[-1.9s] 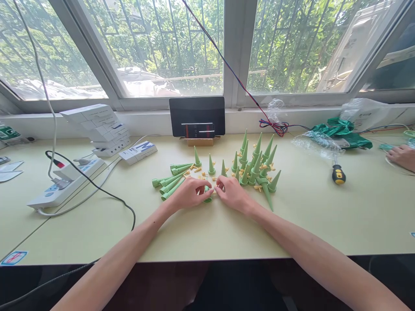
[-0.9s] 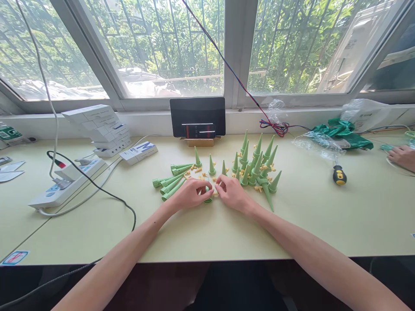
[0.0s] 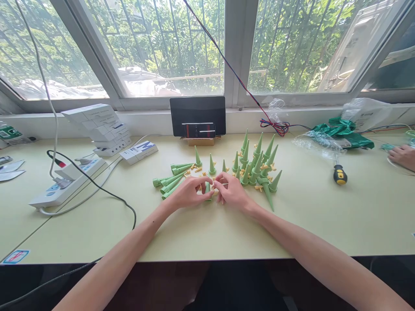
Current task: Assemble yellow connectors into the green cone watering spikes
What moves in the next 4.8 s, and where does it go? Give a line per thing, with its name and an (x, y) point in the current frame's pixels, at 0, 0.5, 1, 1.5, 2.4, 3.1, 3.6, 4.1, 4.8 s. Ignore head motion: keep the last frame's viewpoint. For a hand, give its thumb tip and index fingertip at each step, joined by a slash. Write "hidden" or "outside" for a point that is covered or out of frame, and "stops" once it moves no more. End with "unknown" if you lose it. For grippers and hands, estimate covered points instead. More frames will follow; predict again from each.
green cone watering spike: (207, 192) (207, 191) (205, 182) (203, 177) stops
small yellow connector: (213, 186) (213, 185) (213, 181) (211, 178) (210, 179) stops
left hand: (213, 192)/(213, 188) (213, 192)/(213, 188) (210, 181)/(210, 176) (207, 176)/(206, 169) (207, 175)/(207, 172) (209, 178)/(208, 176) (210, 179)/(210, 172) stops
right hand: (214, 182)/(216, 185) (213, 181)/(215, 184) (216, 177)/(215, 177) (216, 177)/(217, 181) (213, 180)/(214, 181) (212, 184)/(211, 184) stops

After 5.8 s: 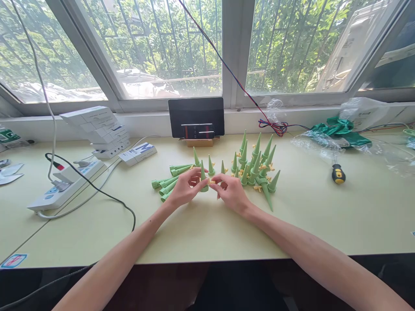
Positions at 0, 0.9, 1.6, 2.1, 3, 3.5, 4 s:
right hand: (210, 184)/(211, 185) (209, 184)/(211, 186) (210, 181)/(216, 193) (210, 180)/(216, 195) (208, 183)/(218, 202) (209, 185)/(209, 181) (210, 185)/(212, 190)

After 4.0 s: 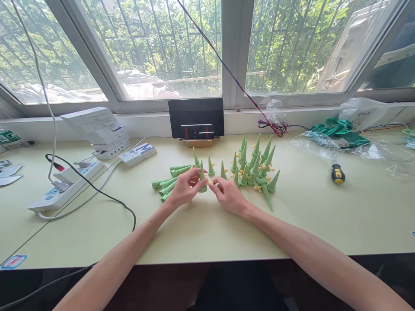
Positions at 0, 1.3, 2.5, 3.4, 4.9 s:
left hand: (208, 180)/(208, 173) (209, 182)/(209, 178) (209, 181)/(209, 180) (210, 183)/(210, 176) (211, 186)/(211, 185)

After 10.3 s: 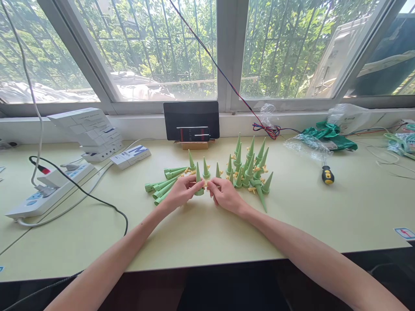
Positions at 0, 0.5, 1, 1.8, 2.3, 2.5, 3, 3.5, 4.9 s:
left hand: (206, 182)/(205, 188) (208, 189)/(206, 190) (207, 186)/(205, 189) (208, 187)/(205, 187) (207, 189)/(205, 187) (208, 190)/(206, 188) (207, 191)/(207, 189) (207, 191)/(207, 190) (207, 186)/(207, 184)

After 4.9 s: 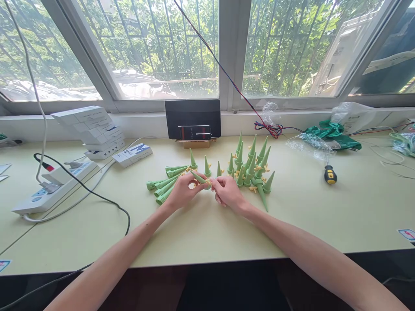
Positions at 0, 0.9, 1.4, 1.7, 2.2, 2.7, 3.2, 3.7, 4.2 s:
green cone watering spike: (200, 180) (197, 183) (195, 186) (194, 188) (196, 186) (200, 188) stops
left hand: (208, 185)/(208, 182) (208, 187)/(210, 183) (207, 188)/(210, 186) (207, 189)/(209, 188) (209, 188)/(211, 184) (209, 190)/(212, 190) stops

